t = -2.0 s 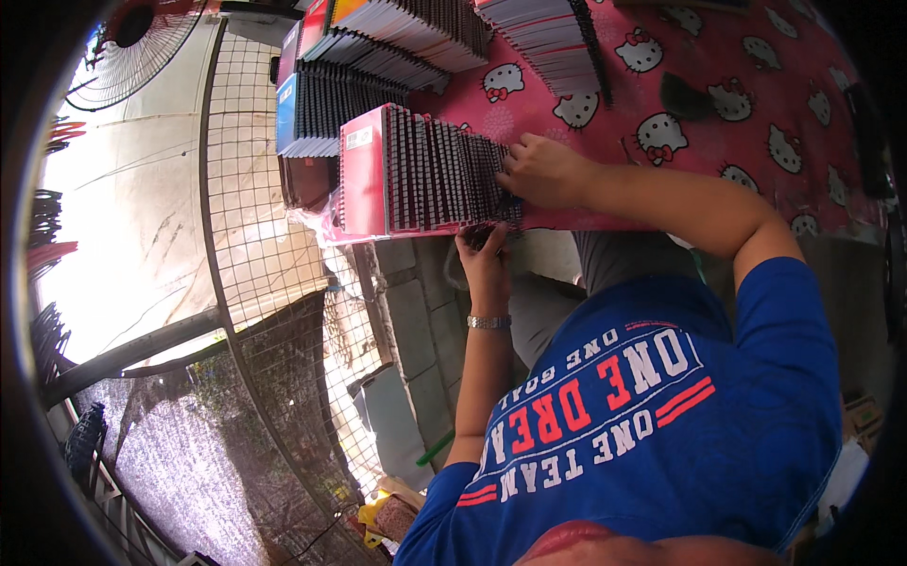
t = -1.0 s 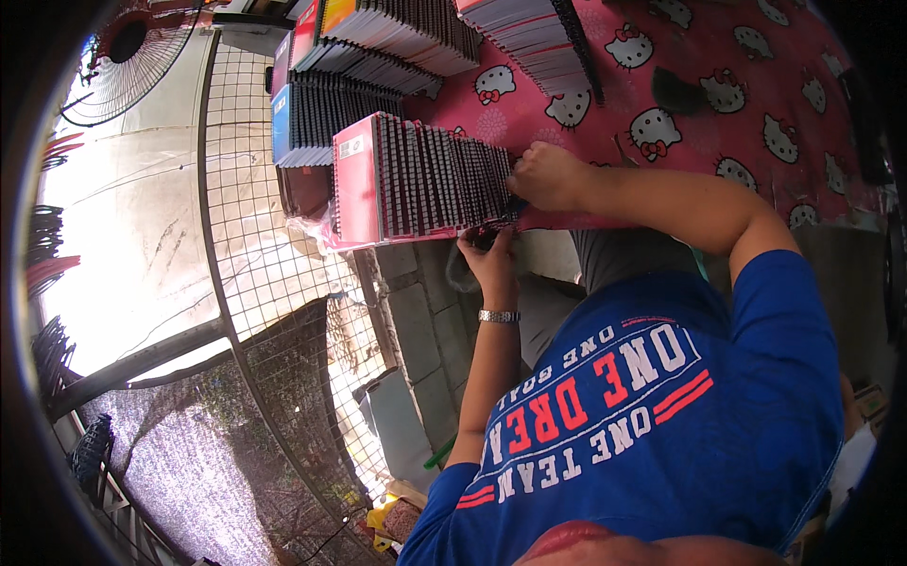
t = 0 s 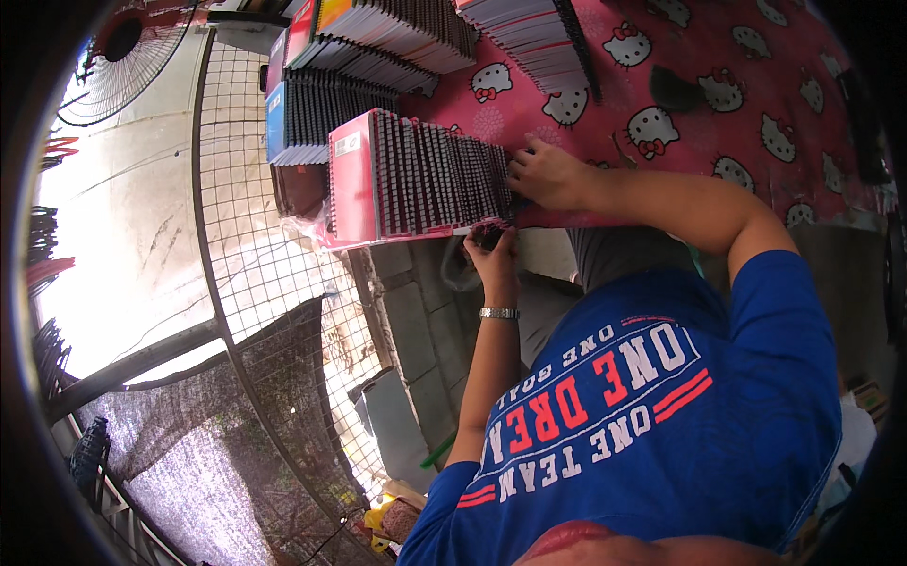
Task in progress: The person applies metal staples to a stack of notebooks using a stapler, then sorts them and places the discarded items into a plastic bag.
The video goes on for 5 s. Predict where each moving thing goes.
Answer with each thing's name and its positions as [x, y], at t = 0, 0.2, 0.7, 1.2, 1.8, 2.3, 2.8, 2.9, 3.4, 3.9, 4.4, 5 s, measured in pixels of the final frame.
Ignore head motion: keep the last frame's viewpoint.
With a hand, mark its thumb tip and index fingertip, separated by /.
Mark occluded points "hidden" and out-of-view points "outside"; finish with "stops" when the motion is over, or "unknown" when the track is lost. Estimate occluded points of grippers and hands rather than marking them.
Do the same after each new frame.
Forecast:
blue-handled cutting pliers: [517, 204] [517, 209] [521, 206] [526, 203] [561, 187] [557, 188] [440, 217] [436, 217] [440, 229] [445, 213] [449, 199] [464, 212]
left hand: [511, 228]/[485, 228] [512, 230]/[486, 228] [514, 229]/[487, 227] [516, 226]/[489, 224] [491, 241]/[477, 240] [406, 299]/[413, 306] [370, 186]/[346, 170] [402, 182]/[378, 162] [409, 195]/[389, 166] [396, 193]/[389, 158] [406, 185]/[391, 148] [408, 189]/[395, 149]
right hand: [524, 186]/[523, 183] [532, 194]/[535, 192] [535, 189]/[539, 188] [531, 187]/[536, 184] [570, 190]/[557, 172] [570, 193]/[553, 172] [466, 226]/[434, 184] [461, 232]/[427, 191] [456, 246]/[450, 226] [452, 223]/[451, 212] [459, 225]/[444, 191] [475, 228]/[453, 191]

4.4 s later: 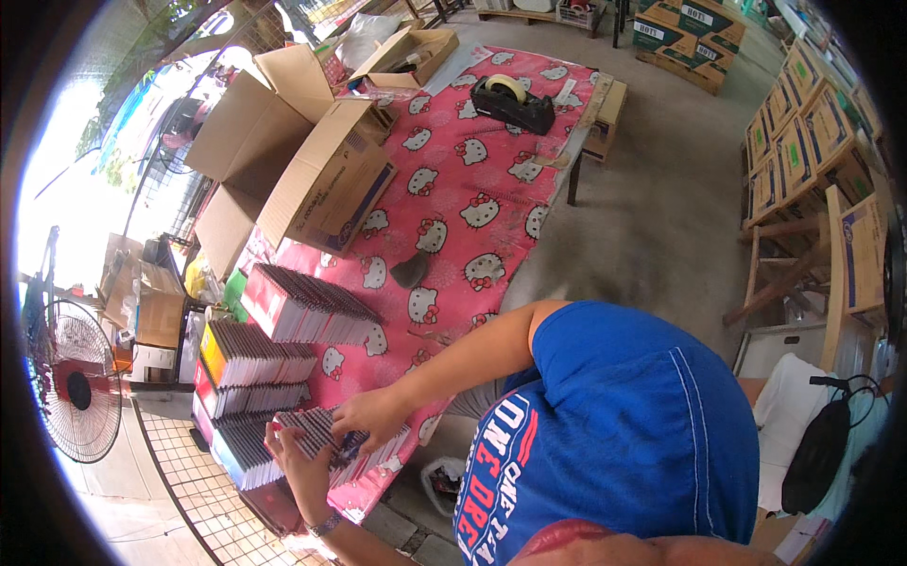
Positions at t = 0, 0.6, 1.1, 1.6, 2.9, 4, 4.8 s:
blue-handled cutting pliers: [350, 446] [362, 446] [365, 449] [364, 452] [371, 443] [373, 439] [376, 433]
right hand: [367, 456]/[344, 444] [376, 451]/[346, 439] [381, 452]/[348, 445] [373, 456]/[363, 452] [382, 447]/[357, 440] [380, 446]/[362, 439] [379, 439]/[367, 433]

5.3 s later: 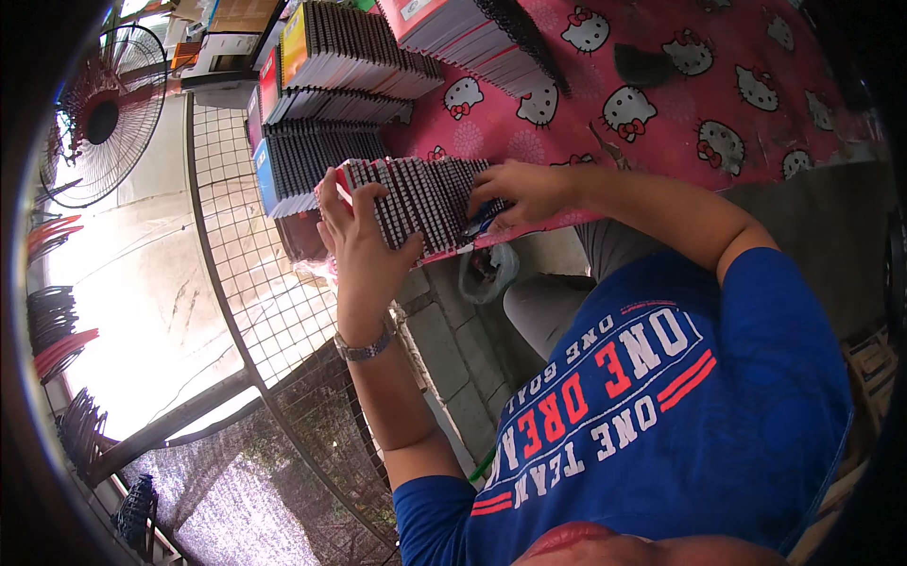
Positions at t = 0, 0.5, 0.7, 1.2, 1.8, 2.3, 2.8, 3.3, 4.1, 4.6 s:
blue-handled cutting pliers: [483, 218] [490, 221] [487, 228] [496, 221] [498, 221] [500, 216] [501, 208] [508, 209] stops
right hand: [491, 233]/[473, 215] [502, 242]/[477, 216] [503, 242]/[486, 225] [511, 240]/[486, 224] [507, 231]/[484, 216] [504, 227]/[487, 214] [516, 223]/[497, 208] [518, 226]/[503, 210] [532, 229]/[507, 208] [523, 226]/[508, 209]

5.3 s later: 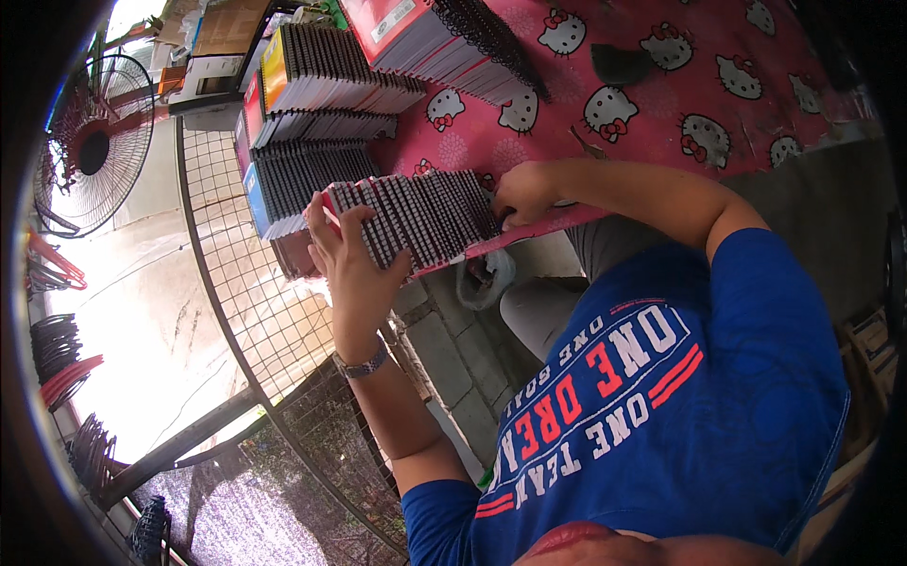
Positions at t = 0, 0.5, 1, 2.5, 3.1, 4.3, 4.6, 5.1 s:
blue-handled cutting pliers: [503, 216] [505, 218] [506, 218] [509, 204] [601, 131] stops
stack of pink spiral notebooks: [410, 216] [410, 216] [410, 216] [410, 216] [374, 189] [278, 198] stops
stack of red spiral notebooks: [439, 42] [439, 42] [439, 42] [439, 42] [439, 42] [445, 18] [414, 59] [410, 192]
left hand: [398, 256]/[366, 215] [398, 256]/[366, 216] [399, 254]/[367, 213] [456, 267]/[444, 270] [453, 231]/[443, 231] [448, 89]/[487, 70] [442, 110]/[468, 88] [427, 231]/[442, 204]
right hand: [522, 236]/[505, 222] [522, 232]/[498, 216] [519, 229]/[500, 212] [525, 207]/[513, 187] [451, 192]/[447, 171] [564, 40]/[555, 40] [526, 78]/[517, 68] [492, 210]/[493, 179]

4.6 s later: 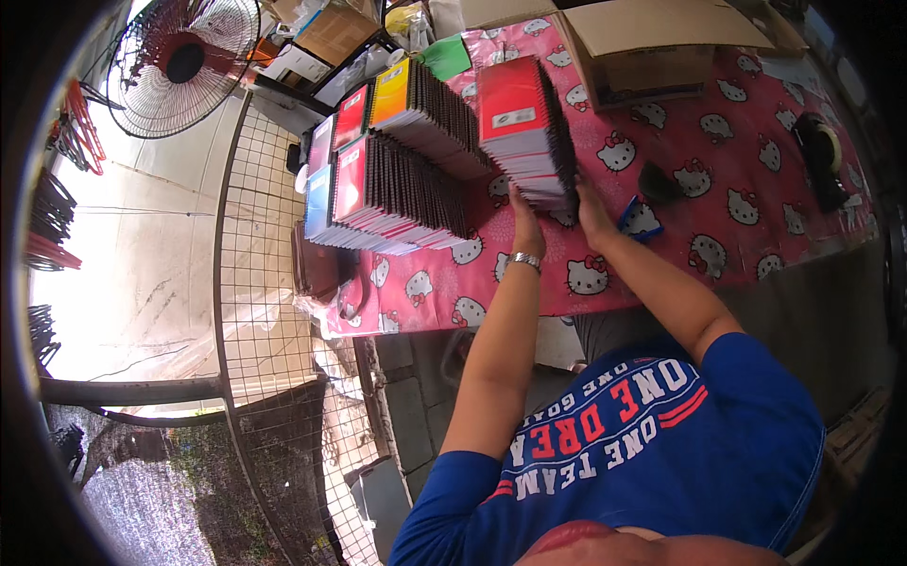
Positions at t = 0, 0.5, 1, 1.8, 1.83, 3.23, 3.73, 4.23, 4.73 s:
blue-handled cutting pliers: [636, 224] [636, 224] [636, 242] [497, 299] [496, 298] [531, 285] stops
stack of red spiral notebooks: [527, 130] [475, 232] [461, 247] stops
left hand: [517, 179]/[536, 170] [467, 276]/[482, 259] [418, 322]/[438, 307] [469, 305]/[463, 306] [468, 305]/[462, 306] [471, 313]/[469, 309] [478, 310]/[471, 306] stops
right hand: [588, 175]/[579, 167] [529, 273]/[533, 250] [646, 244]/[621, 220] [504, 259]/[499, 252] [505, 260]/[502, 253] [520, 253]/[517, 247] [516, 259]/[509, 251] [527, 259]/[517, 250] [520, 261]/[516, 251]

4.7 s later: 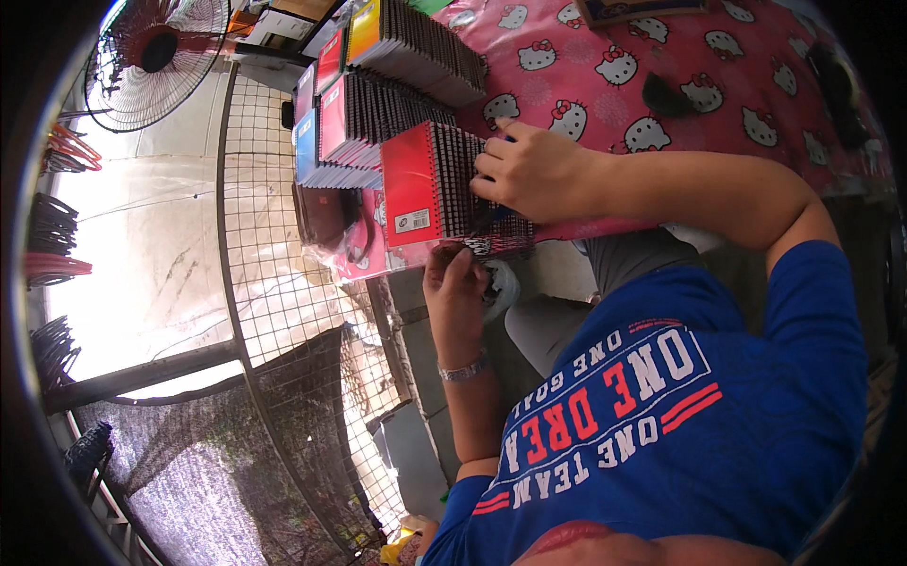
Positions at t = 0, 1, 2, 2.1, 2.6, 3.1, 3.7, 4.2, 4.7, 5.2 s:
blue-handled cutting pliers: [490, 216] [491, 223] [506, 215] [508, 213] [507, 220] [504, 222] [517, 220] [545, 246] [528, 219] [518, 227]
bunch of dark wire offcuts: [451, 255] [454, 256] [462, 254] [461, 255] [466, 255] [473, 254] [480, 256] [526, 290] hidden hidden
left hand: [462, 249]/[456, 246] [475, 254]/[467, 249] [479, 250]/[474, 248] [478, 249]/[471, 246] [486, 249]/[472, 244] [492, 249]/[476, 242] [502, 246]/[483, 243] [508, 286]/[519, 274] [466, 256]/[485, 257] [499, 250]/[496, 250]
right hand: [499, 192]/[494, 182] [515, 203]/[514, 198] [526, 192]/[524, 186] [521, 191]/[517, 183] [520, 200]/[514, 190] [519, 204]/[513, 195] [539, 208]/[528, 194] [560, 254]/[538, 233] [539, 208]/[527, 195] [529, 207]/[527, 199]

